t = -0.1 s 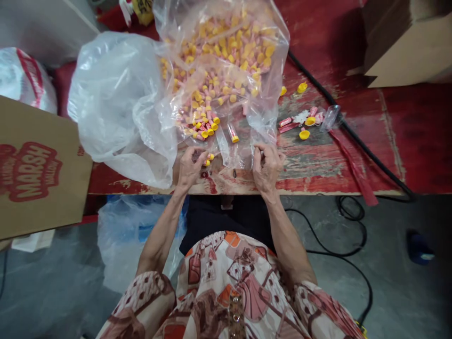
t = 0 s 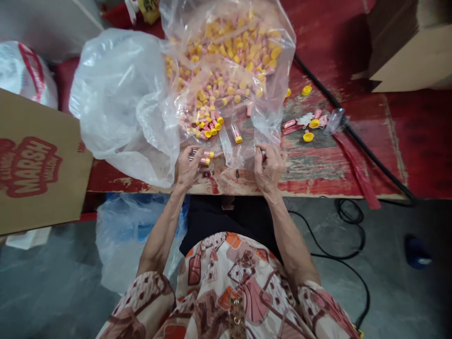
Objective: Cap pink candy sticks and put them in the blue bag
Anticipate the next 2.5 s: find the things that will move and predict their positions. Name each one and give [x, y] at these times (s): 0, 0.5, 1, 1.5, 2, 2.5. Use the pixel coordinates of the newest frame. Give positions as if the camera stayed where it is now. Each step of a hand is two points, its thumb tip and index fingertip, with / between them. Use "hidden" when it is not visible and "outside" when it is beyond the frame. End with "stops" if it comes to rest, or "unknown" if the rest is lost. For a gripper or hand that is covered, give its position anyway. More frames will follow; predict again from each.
bunch of yellow-capped pink candy sticks: [206, 158] [210, 159] [215, 160] [211, 130] hidden hidden
left hand: [203, 146]/[201, 151] [219, 153]/[216, 152] [215, 145]/[213, 139] [215, 133]/[217, 116] [219, 150]/[226, 142] [227, 132]/[231, 122]
right hand: [258, 149]/[252, 146] [233, 133]/[236, 123] [235, 133]/[234, 128] [245, 131]/[239, 128] stops

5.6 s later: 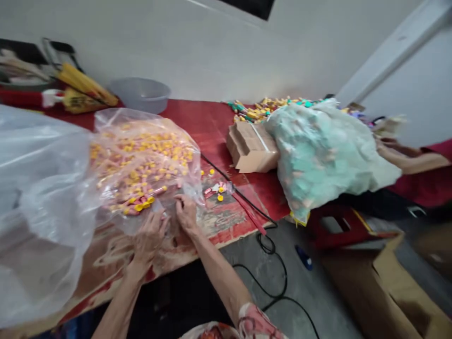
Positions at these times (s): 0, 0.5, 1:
left hand: [167, 214]/[167, 210] [166, 214]/[167, 207] [158, 216]/[158, 214]

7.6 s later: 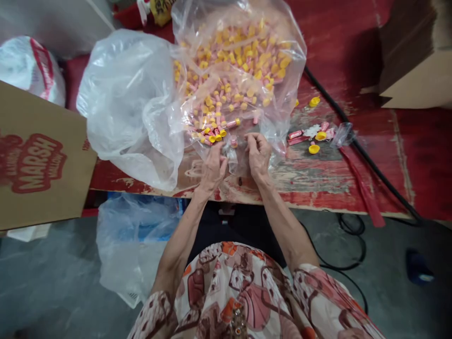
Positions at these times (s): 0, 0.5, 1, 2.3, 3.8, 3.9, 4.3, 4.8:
bunch of yellow-capped pink candy sticks: [229, 151] [223, 156] hidden [191, 189] hidden hidden hidden hidden
left hand: [226, 154]/[225, 143] [227, 157]/[226, 150] [228, 161]/[231, 152] [188, 183]/[189, 182] outside/[50, 203] unknown
right hand: [250, 135]/[244, 139] [250, 135]/[244, 141] [255, 131]/[245, 140] [251, 137]/[247, 144] [244, 141]/[242, 149] unknown

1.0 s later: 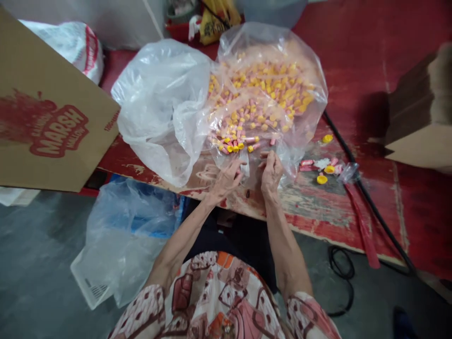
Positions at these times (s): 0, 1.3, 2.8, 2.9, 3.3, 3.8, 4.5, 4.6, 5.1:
pink candy stick with yellow cap: hidden hidden hidden hidden hidden hidden hidden [261, 150] [273, 161]
left hand: [241, 174]/[246, 165] [202, 184]/[201, 183] [47, 195]/[102, 170] unknown
right hand: [274, 152]/[260, 158] [269, 156]/[262, 162] [262, 158]/[256, 166] unknown

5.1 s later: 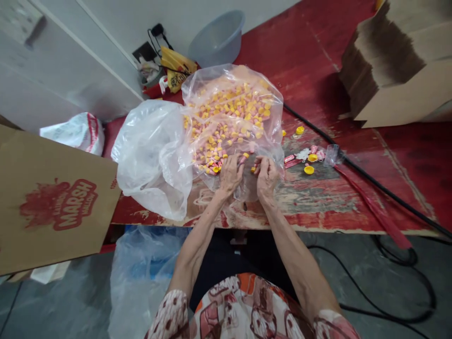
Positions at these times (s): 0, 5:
left hand: [241, 164]/[243, 156] [232, 185]/[227, 185]

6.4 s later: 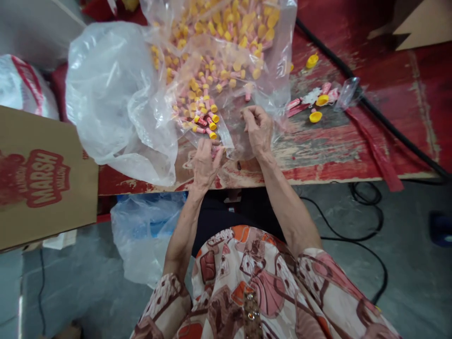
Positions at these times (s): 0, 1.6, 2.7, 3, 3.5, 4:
translucent white plastic bag: [121, 99] [121, 99] [121, 99] [142, 124] [138, 125] [120, 127]
right hand: [244, 108]/[241, 117] [250, 110]/[248, 117] [239, 118]/[242, 126] [237, 130]/[246, 129] [244, 133]/[250, 141] [246, 127]/[246, 136]

